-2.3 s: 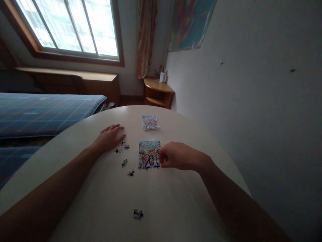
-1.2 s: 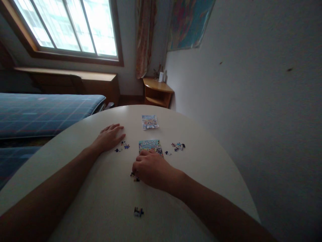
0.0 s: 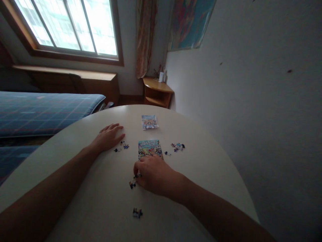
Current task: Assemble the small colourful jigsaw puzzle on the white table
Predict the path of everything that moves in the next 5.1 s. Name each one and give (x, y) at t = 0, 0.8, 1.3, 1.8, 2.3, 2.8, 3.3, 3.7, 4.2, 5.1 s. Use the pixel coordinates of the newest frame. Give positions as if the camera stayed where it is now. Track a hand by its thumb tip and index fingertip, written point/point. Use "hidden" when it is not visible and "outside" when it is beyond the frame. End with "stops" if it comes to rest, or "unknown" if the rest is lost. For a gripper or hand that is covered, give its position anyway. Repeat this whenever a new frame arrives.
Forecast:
partly assembled colourful jigsaw puzzle: (150, 152) (150, 152) (150, 152) (150, 152) (150, 152) (150, 152) (149, 150) (148, 148) (149, 145) (150, 145)
dark multicoloured jigsaw piece: (137, 177) (155, 157) (154, 158) (153, 158) (153, 159) (154, 159) hidden hidden hidden hidden
right hand: (136, 178)/(136, 175) (158, 158)/(154, 158) (157, 160)/(153, 159) (157, 159)/(152, 160) (156, 161)/(151, 161) (156, 161)/(153, 161) (154, 156)/(151, 155) (149, 154)/(146, 145) (158, 138)/(156, 136) (160, 138)/(160, 139)

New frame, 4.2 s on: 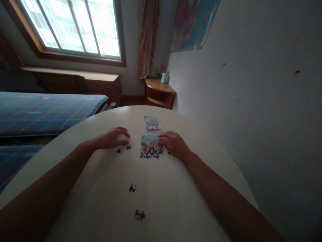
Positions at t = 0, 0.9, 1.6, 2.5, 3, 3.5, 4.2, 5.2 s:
navy and yellow jigsaw edge piece: (140, 214) (140, 214) (138, 211) (160, 182) stops
blue jigsaw piece: (128, 147) (130, 146) (129, 148) (146, 154) (156, 158) (155, 157) (155, 158) (142, 167)
left hand: (129, 142)/(129, 139) (129, 150)/(132, 147) (127, 150)/(129, 149) (147, 155)/(147, 156) (156, 161)/(154, 159) (154, 159)/(153, 160) (155, 160)/(154, 160) (139, 167)/(139, 169)
right hand: (161, 139)/(158, 138) (163, 140)/(163, 141) (139, 221)/(138, 209) (154, 168)/(156, 164) (155, 164)/(155, 155) (156, 161)/(155, 154) (157, 161)/(155, 154) (151, 173)/(150, 173)

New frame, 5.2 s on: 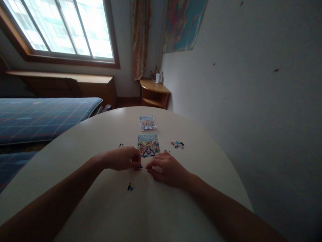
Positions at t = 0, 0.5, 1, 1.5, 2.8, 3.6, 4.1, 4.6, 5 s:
blue jigsaw piece: (139, 167) (139, 168) (141, 165) (149, 163) (144, 156) (138, 141) (138, 140) (138, 138) (132, 130)
navy patterned jigsaw piece: (176, 147) (176, 147) (177, 147) (155, 170) (175, 157) stops
left hand: (137, 167)/(137, 168) (138, 165)/(136, 168) (141, 163)/(139, 165) (148, 162)/(146, 165) (144, 154)/(140, 159) (138, 141)/(134, 145) (138, 141)/(135, 144) (137, 138)/(132, 140) (130, 130)/(131, 130)
right hand: (149, 171)/(147, 171) (187, 141)/(183, 140) (179, 147)/(176, 147) (158, 170)/(160, 170) (153, 173)/(156, 172) (150, 180)/(143, 166) (169, 166)/(168, 168) (178, 143)/(175, 141) (175, 144)/(171, 143)

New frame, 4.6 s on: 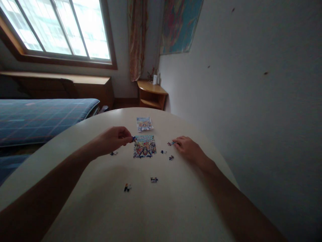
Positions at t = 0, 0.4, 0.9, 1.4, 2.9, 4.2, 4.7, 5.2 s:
navy and yellow jigsaw edge piece: (154, 180) (154, 180) (154, 180) (154, 180) (148, 177) stops
blue jigsaw piece: (134, 138) (129, 131) (131, 139) (144, 164) (147, 173) stops
left hand: (133, 139)/(129, 141) (127, 131)/(127, 131) (129, 138)/(129, 139) (144, 163)/(144, 165) (144, 171)/(146, 173) (144, 169)/(145, 171) (142, 200)/(149, 186) (142, 203)/(148, 182)
right hand: (175, 144)/(172, 142) (172, 145)/(168, 143) (173, 144)/(170, 143) (159, 180)/(160, 177) (153, 179)/(155, 178) (148, 183)/(148, 175) (148, 176)/(148, 174) (148, 176)/(148, 174)

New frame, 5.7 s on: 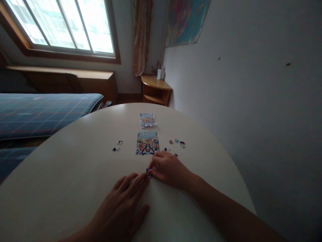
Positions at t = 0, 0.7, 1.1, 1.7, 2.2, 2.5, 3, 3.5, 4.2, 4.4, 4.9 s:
orange, navy and white jigsaw piece: (129, 184) (129, 184) (129, 185) (133, 180) (143, 165) (148, 159) (145, 168) (146, 168) (152, 163) (153, 162) (155, 161)
navy and yellow jigsaw edge piece: (149, 174) (141, 169) (138, 169) stops
blue jigsaw piece: (148, 171) (141, 165) stops
left hand: (143, 201)/(150, 179) (125, 186)/(128, 178) (125, 183)/(128, 184) (131, 182)/(132, 183) (133, 182)/(141, 172) stops
right hand: (149, 172)/(150, 169) (142, 173)/(139, 168) (142, 174)/(137, 167) (136, 187)/(136, 180) (144, 163)/(142, 166) (149, 160)/(146, 157) (147, 168)/(141, 166) (146, 168)/(141, 167) (156, 166)/(152, 168) (155, 161)/(151, 158) (156, 162)/(153, 159)

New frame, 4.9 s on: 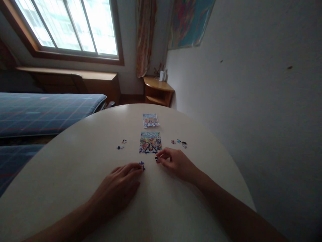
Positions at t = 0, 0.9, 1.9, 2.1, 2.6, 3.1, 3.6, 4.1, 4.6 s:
orange, navy and white jigsaw piece: (157, 159) (156, 169) (158, 168) (158, 168) (158, 168) (158, 168) (158, 168) hidden hidden
white and black jigsaw piece: (124, 141) (124, 141) (124, 141) (124, 141) (129, 146) (135, 152) (143, 159) (136, 162) (140, 166)
left hand: (135, 180)/(144, 172) (135, 179)/(145, 174) (136, 179)/(143, 174) (136, 179)/(143, 174) (128, 159)/(130, 145) (131, 165)/(134, 153) (135, 173)/(145, 163) (132, 170)/(138, 170) (137, 173)/(143, 174)
right hand: (158, 161)/(156, 158) (160, 167)/(153, 168) (176, 152)/(175, 150) (171, 151)/(170, 149) (178, 143)/(177, 141) (170, 148)/(168, 147) (148, 168)/(144, 159) (148, 176)/(145, 175) (147, 174)/(145, 169)

